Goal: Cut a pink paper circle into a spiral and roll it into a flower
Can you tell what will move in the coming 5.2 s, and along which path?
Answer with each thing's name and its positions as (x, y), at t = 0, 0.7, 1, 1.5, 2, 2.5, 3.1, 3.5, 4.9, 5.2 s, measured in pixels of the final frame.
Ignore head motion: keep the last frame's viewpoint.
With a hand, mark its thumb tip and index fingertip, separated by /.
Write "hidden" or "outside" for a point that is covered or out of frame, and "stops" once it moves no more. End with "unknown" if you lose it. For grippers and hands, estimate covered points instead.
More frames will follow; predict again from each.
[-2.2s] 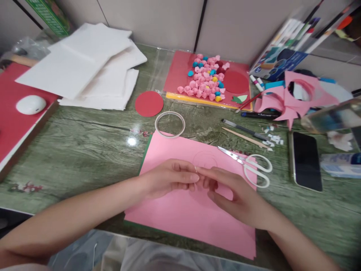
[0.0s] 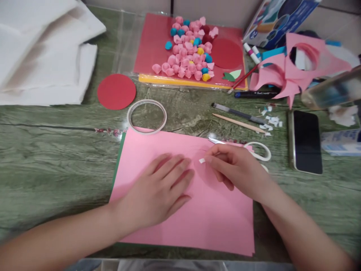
small white tape piece: (202, 160) (196, 164) (196, 164) (196, 163) (196, 163) (196, 164) (198, 163) (198, 163) (199, 162) (210, 165)
right hand: (208, 159)/(206, 165) (204, 161)/(202, 165) (204, 161)/(202, 165) (203, 161)/(203, 165) (204, 161)/(203, 165) (204, 161)/(203, 166) (205, 158)/(206, 169) (208, 157)/(211, 174) (224, 175)/(205, 164) (218, 167)/(206, 161)

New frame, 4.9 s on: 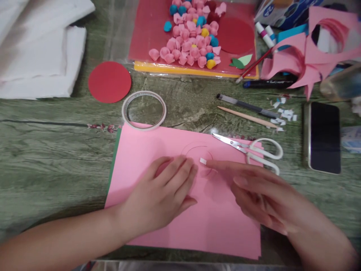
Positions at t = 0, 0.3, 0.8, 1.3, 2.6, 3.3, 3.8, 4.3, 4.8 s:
small white tape piece: (203, 161) (215, 164) (206, 160) (202, 162) stops
left hand: (193, 199)/(197, 170) (192, 196)/(199, 170) (191, 195)/(198, 170) (190, 194)/(199, 171) (190, 193)/(199, 171) (193, 194)/(201, 168) (195, 192)/(201, 166) (197, 190)/(202, 166) (197, 189)/(201, 167)
right hand: (232, 177)/(209, 163) (225, 168)/(210, 160) (212, 158)/(209, 163) (211, 159)/(208, 165) (211, 159)/(209, 165) (211, 160)/(208, 165) (216, 156)/(216, 173) (236, 165)/(227, 171) (231, 184)/(208, 164)

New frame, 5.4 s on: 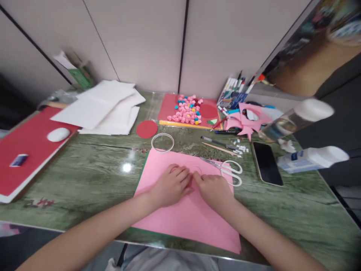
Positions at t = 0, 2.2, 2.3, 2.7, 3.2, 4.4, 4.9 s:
left hand: (192, 190)/(192, 177) (189, 167)/(190, 161) (189, 167)/(190, 161) (188, 166)/(190, 162) (183, 162)/(188, 160) stops

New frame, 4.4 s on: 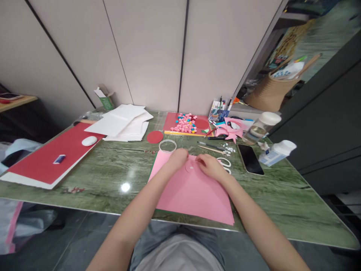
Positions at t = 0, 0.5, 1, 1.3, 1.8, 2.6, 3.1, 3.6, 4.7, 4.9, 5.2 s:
left hand: (186, 158)/(188, 157) (186, 158)/(188, 158) (186, 159)/(187, 159) (186, 160)/(187, 159) (186, 159)/(188, 159) (190, 160)/(192, 158) (198, 158)/(197, 158) (198, 156)/(196, 157) stops
right hand: (201, 163)/(197, 162) (199, 163)/(197, 163) (199, 163)/(196, 164) (200, 164)/(196, 163) (199, 164)/(196, 164) (200, 156)/(198, 155) (198, 160)/(197, 159) (203, 156)/(200, 155) stops

